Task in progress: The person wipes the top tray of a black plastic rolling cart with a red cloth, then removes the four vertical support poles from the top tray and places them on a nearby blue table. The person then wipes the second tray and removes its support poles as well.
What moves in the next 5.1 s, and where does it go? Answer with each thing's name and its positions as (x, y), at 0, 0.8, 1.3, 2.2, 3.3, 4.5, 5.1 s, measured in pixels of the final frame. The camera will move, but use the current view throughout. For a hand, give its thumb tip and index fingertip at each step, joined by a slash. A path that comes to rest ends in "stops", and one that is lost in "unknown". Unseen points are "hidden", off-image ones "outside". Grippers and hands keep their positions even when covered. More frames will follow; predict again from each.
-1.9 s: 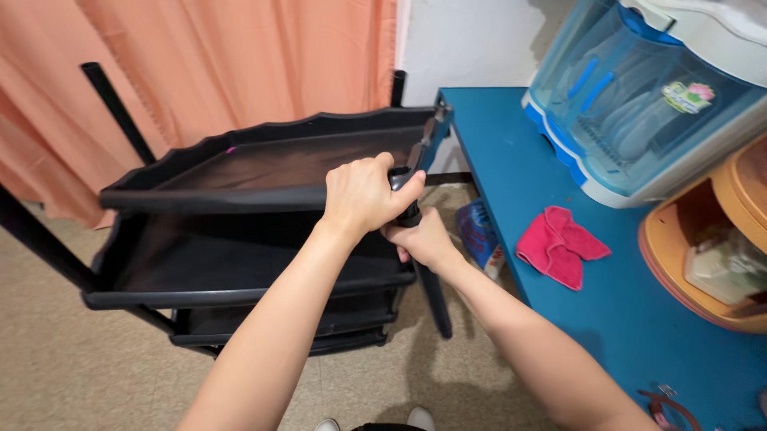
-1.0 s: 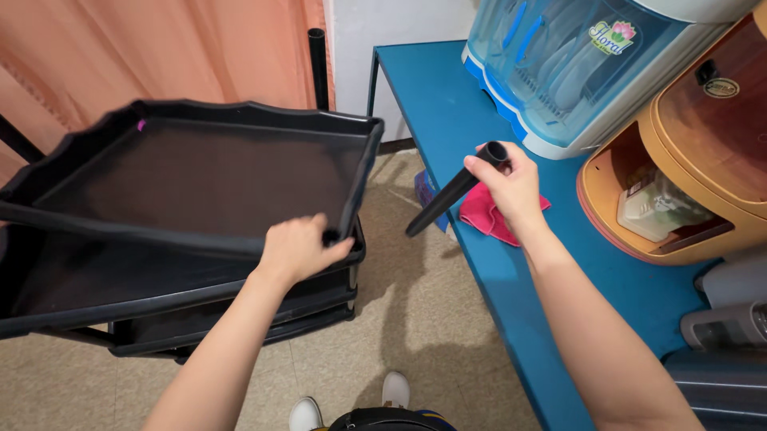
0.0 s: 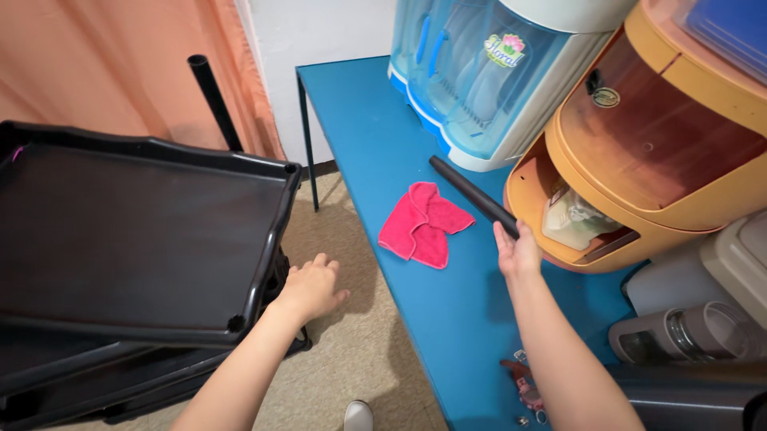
black plastic tray with pink mark: (132, 233) (132, 233) (111, 244) (124, 241) (125, 241) (124, 245) (127, 249)
black support pole: (216, 103) (216, 103) (216, 103) (189, 106) (179, 102) (188, 99) (184, 92)
left hand: (344, 297)/(332, 272) (306, 253)/(296, 239) (224, 194)/(216, 162) (244, 208)/(236, 175) (229, 227)/(207, 172) (258, 187)/(220, 160) (254, 215)/(236, 178)
right hand: (522, 219)/(517, 218) (395, 185)/(394, 175) (247, 140)/(262, 118) (219, 95)/(229, 106) (207, 99)/(222, 104) (193, 93)/(215, 90) (194, 89)/(205, 89)

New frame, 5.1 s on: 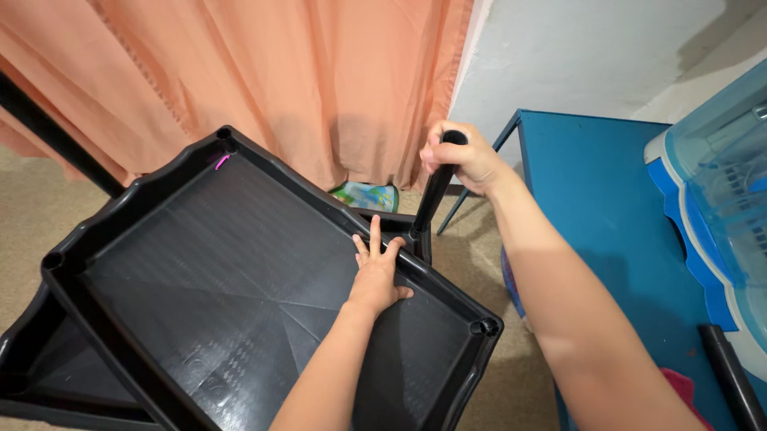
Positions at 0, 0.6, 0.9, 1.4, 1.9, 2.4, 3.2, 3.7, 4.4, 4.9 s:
black plastic tray with pink mark: (270, 305) (270, 305) (270, 302) (270, 303) (266, 305) (266, 303) (265, 298) (254, 293) (293, 309) (301, 333)
black support pole: (435, 187) (429, 194) (431, 189) (433, 193) (430, 192) (433, 188) (433, 190) (441, 192) (668, 368) (697, 415)
left hand: (409, 299)/(404, 242) (407, 300)/(401, 240) (406, 301)/(401, 242) (407, 302)/(402, 244) (405, 300)/(400, 242) (406, 302)/(401, 242) (404, 302)/(401, 244) (402, 303)/(398, 241) (463, 344)/(457, 273) outside
right hand: (427, 152)/(436, 150) (425, 125)/(435, 141) (425, 137)/(430, 148) (428, 153)/(439, 159) (458, 133)/(446, 138) (467, 111)/(439, 136) (451, 131)/(444, 136) (487, 104)/(470, 154) outside outside

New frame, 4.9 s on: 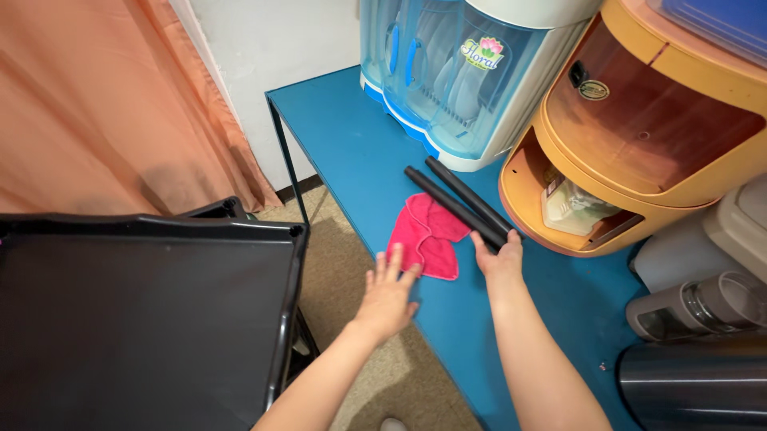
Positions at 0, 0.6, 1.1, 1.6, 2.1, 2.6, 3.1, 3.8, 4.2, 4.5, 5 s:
black plastic tray with pink mark: (138, 329) (138, 329) (138, 329) (138, 329) (129, 324) (118, 314) (134, 313) stops
black plastic rolling cart: (222, 211) (222, 211) (222, 211) (222, 211) (131, 405) (129, 395) (150, 378) (126, 399) (116, 413) (116, 411) (108, 421)
left hand: (414, 307)/(417, 262) (433, 315)/(422, 280) (341, 304)/(321, 268) outside outside outside (22, 421)/outside (13, 422)/outside (16, 423)/outside (16, 424)/outside (24, 422)/outside
right hand: (516, 231)/(502, 223) (462, 205)/(459, 201) (374, 200)/(373, 188) (149, 372)/(149, 352) (95, 428)/(100, 390) (92, 428)/(100, 383) (89, 401)/(114, 359) outside outside outside outside

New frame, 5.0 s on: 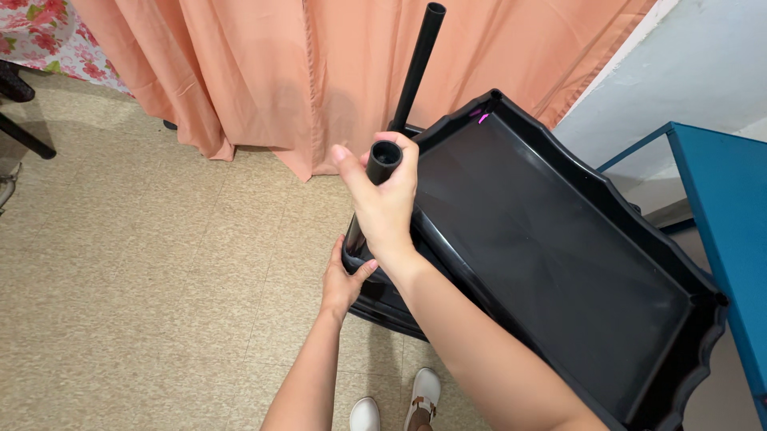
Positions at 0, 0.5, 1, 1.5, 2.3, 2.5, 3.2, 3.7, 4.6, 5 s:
black plastic rolling cart: (389, 299) (409, 281) (417, 279) (404, 292) (404, 292) (404, 292) (404, 292) (404, 292) (404, 292) (398, 279)
black support pole: (367, 204) (373, 201) (400, 205) (547, 251) outside outside outside outside stops
left hand: (377, 265)/(339, 236) (378, 262)/(340, 234) (376, 260)/(340, 232) (414, 239)/(387, 204) (751, 419)/outside outside (730, 412)/(754, 368) (605, 325)/(610, 277) (407, 114)/(390, 73) (412, 145)/(388, 116)
right hand: (342, 156)/(375, 146) (363, 161)/(372, 155) (388, 153)/(404, 154) (568, 180)/(563, 190) outside outside outside (702, 321)/(704, 298) (445, 148)/(450, 138) (398, 59)/(428, 55)

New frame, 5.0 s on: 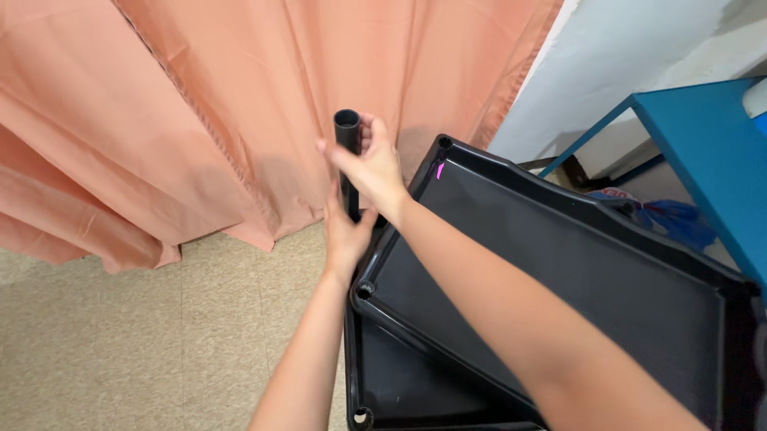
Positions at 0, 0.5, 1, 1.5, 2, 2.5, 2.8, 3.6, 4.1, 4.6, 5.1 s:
black plastic tray with pink mark: (557, 299) (557, 299) (557, 299) (557, 299) (557, 299) (557, 299) (557, 299) (565, 304) (569, 321) (577, 306) (554, 289)
black plastic rolling cart: (413, 377) (407, 367) (401, 368) (395, 367) (608, 204) (608, 204) (608, 204) (608, 204) (608, 204) (388, 337) (361, 334)
black support pole: (350, 165) (348, 178) (344, 178) (394, 151) (594, 184) outside outside stops
left hand: (374, 209)/(333, 183) (357, 266)/(338, 233) (358, 261)/(337, 231) (356, 255)/(334, 230) (472, 235)/(460, 201) (682, 351)/(681, 314) (724, 379)/(719, 339) (518, 269)/(498, 231) (374, 269)/(330, 237) (392, 321)/(328, 285) outside/(557, 388)
right hand: (321, 142)/(356, 114) (319, 141)/(336, 141) (307, 134)/(332, 137) (389, 103)/(396, 104) (734, 183)/(711, 191) outside outside (687, 384)/(684, 376) (707, 421)/(694, 417) (723, 413)/(693, 396) (687, 365)/(715, 362)

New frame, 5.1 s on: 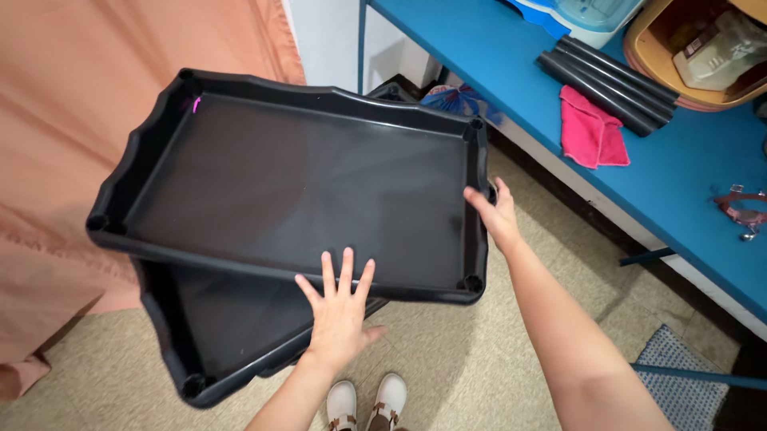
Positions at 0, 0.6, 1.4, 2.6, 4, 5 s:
black plastic tray with pink mark: (306, 186) (308, 186) (355, 189) (375, 211) (350, 230) (346, 191)
black plastic rolling cart: (246, 323) (217, 319) (212, 225) (230, 197) (189, 179) (189, 179)
left hand: (379, 335)/(370, 262) (330, 314)/(360, 276) (293, 280)/(332, 260) (265, 278)/(263, 254) (297, 218)/(263, 179) (309, 241)/(299, 201)
right hand: (471, 191)/(497, 179) (476, 193)/(473, 191) (485, 263)/(481, 265) (522, 307)/(502, 297) (526, 330)/(539, 333) (542, 264)/(554, 256)

